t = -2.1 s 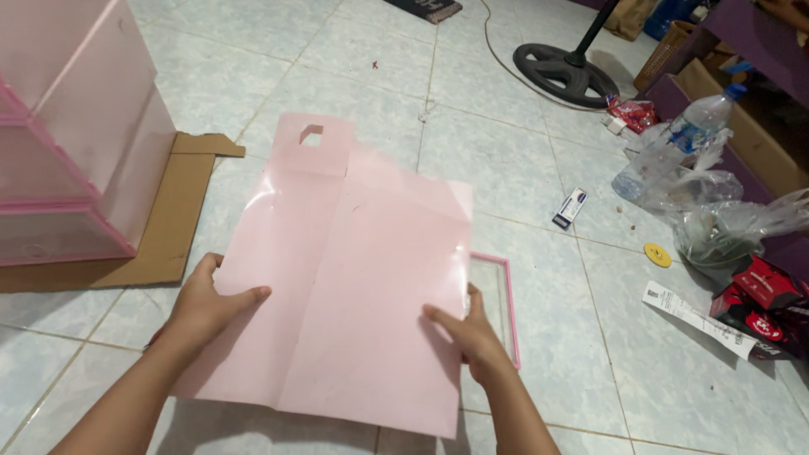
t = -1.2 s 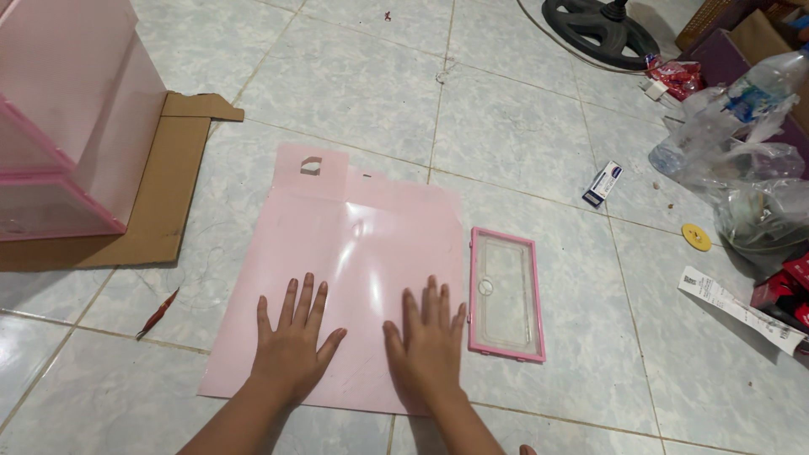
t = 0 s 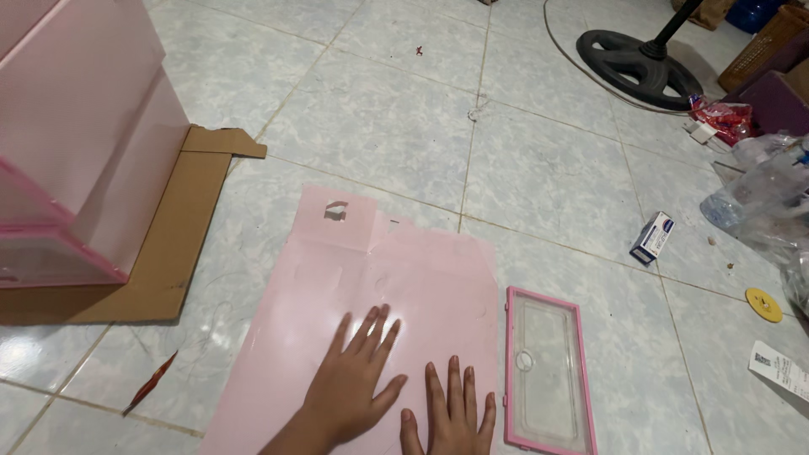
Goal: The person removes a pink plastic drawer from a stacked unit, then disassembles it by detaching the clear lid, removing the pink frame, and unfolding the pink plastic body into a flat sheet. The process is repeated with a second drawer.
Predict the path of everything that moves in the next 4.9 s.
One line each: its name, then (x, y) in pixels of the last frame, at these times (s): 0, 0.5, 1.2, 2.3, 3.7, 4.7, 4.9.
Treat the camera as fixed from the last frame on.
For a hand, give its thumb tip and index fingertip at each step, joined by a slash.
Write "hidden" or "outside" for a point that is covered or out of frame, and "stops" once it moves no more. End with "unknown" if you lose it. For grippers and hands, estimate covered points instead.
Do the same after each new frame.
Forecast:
flat pink plastic sheet: (364, 344) (377, 331) (380, 325) (379, 305) (374, 338) (339, 396) (339, 396)
left hand: (403, 379)/(395, 320) (364, 312)/(365, 267) (395, 296)/(379, 249) (366, 240)/(368, 213) (377, 368)/(368, 314) outside/(334, 371) (314, 356)/(293, 288)
right hand: (409, 412)/(435, 363) (408, 410)/(430, 365) (405, 404)/(431, 366) (404, 386)/(424, 351) (403, 417)/(429, 371) outside/(433, 411) (434, 423)/(437, 390)

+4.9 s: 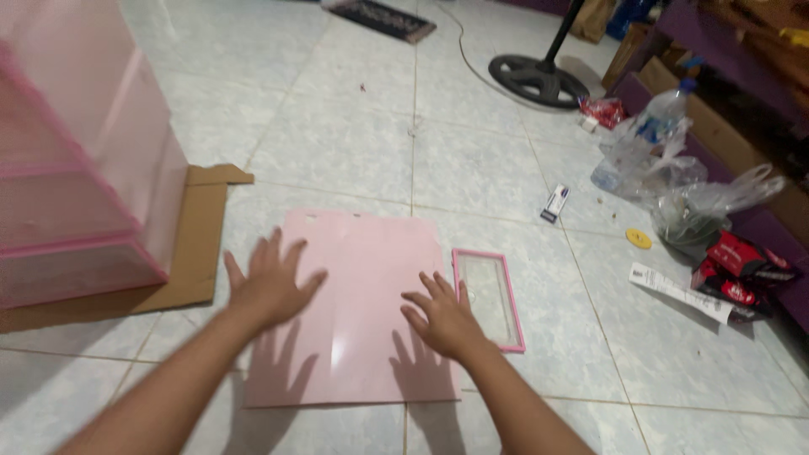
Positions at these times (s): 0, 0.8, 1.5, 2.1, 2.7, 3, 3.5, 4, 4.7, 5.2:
pink plastic drawer box with clear lid: hidden outside outside outside hidden outside (357, 174) (445, 313) (440, 335) (439, 365)
left hand: (322, 276)/(300, 241) outside outside outside unknown
right hand: (405, 313)/(405, 298) (76, 104)/(38, 11) outside outside outside outside (476, 124)/(468, 124) (522, 282)/(509, 285) (525, 297)/(527, 299) (537, 304)/(542, 318)

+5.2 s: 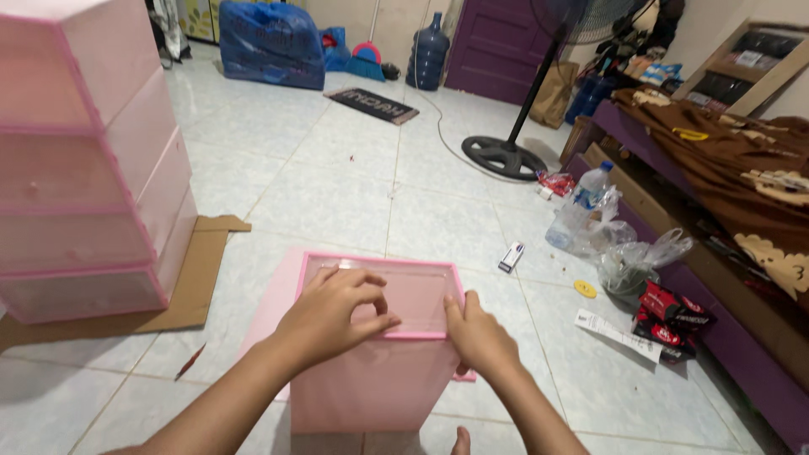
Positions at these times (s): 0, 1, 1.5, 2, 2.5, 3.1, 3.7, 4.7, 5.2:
left hand: (394, 325)/(375, 318) (389, 342)/(375, 331) (388, 344)/(381, 326) (400, 349)/(374, 261) (398, 348)/(372, 273) (372, 359)/(347, 275) (372, 352)/(343, 255) (374, 344)/(337, 254) (370, 331)/(318, 248)
right hand: (450, 298)/(461, 315) (394, 324)/(392, 316) (398, 332)/(393, 324) (404, 321)/(393, 324) (407, 315)/(399, 322) (382, 345)/(393, 339) (380, 340)/(396, 334) (381, 338)/(395, 331) (401, 327)/(412, 313)

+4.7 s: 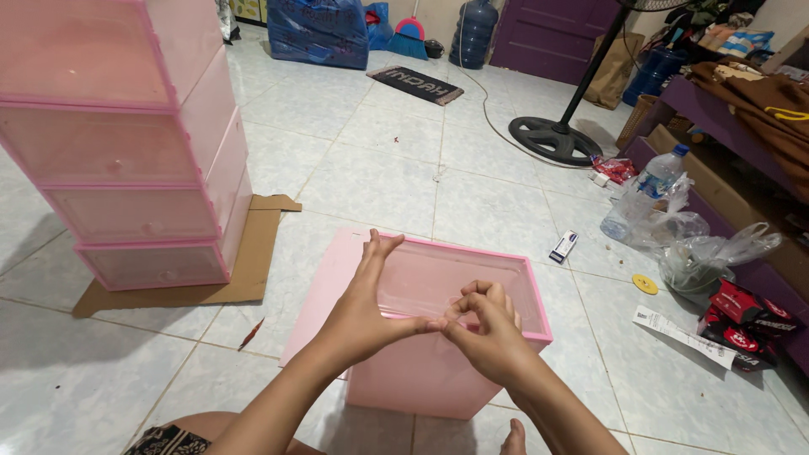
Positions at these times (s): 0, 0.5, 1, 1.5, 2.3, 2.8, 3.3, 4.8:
left hand: (438, 333)/(397, 239) (434, 319)/(379, 233) (431, 320)/(383, 240) (425, 317)/(377, 246) (402, 321)/(382, 265) (462, 340)/(460, 328) (465, 340)/(452, 327) (542, 348)/(521, 331)
right hand: (439, 326)/(452, 320) (459, 316)/(469, 303) (460, 314)/(466, 299) (495, 259)/(490, 254) (493, 231)/(503, 176) (474, 350)/(477, 329) (473, 344)/(481, 333) (524, 347)/(508, 337)

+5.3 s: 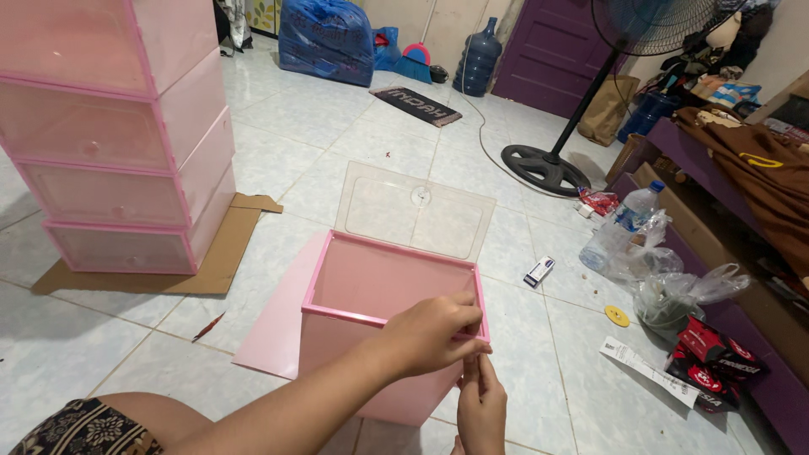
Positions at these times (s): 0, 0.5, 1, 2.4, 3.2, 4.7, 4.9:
left hand: (487, 348)/(462, 335) (487, 348)/(460, 336) (487, 344)/(462, 336) (480, 352)/(460, 342) (470, 324)/(451, 307) (328, 334)/(322, 325) (316, 341)/(311, 323)
right hand: (471, 359)/(471, 340) (471, 362)/(469, 341) (468, 355)/(466, 340) (468, 359)/(462, 343) (463, 356)/(477, 327) (351, 343)/(351, 318) (343, 337)/(343, 323)

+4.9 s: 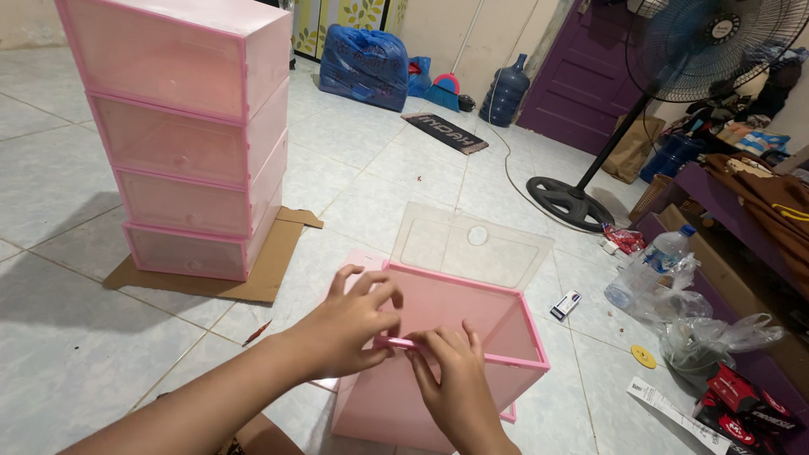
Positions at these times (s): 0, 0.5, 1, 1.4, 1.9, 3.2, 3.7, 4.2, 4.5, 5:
pink plastic drawer box with clear lid: (442, 354) (437, 352) (438, 352) (439, 353) (429, 357) (448, 334) (451, 336) (449, 335) (448, 337) (450, 342)
left hand: (386, 356)/(383, 339) (378, 365)/(375, 347) (381, 366)/(382, 346) (387, 364)/(389, 302) (363, 310)/(368, 293) (409, 347)/(412, 344) (412, 345)/(411, 342) (409, 343)/(408, 344) stops
right hand: (411, 354)/(411, 341) (407, 353)/(406, 344) (409, 352)/(404, 342) (409, 361)/(417, 348) (384, 380)/(416, 366) (423, 342)/(431, 338) (423, 333)/(433, 334) (423, 335)/(435, 334) (426, 333)/(438, 333) (437, 346)/(438, 329)

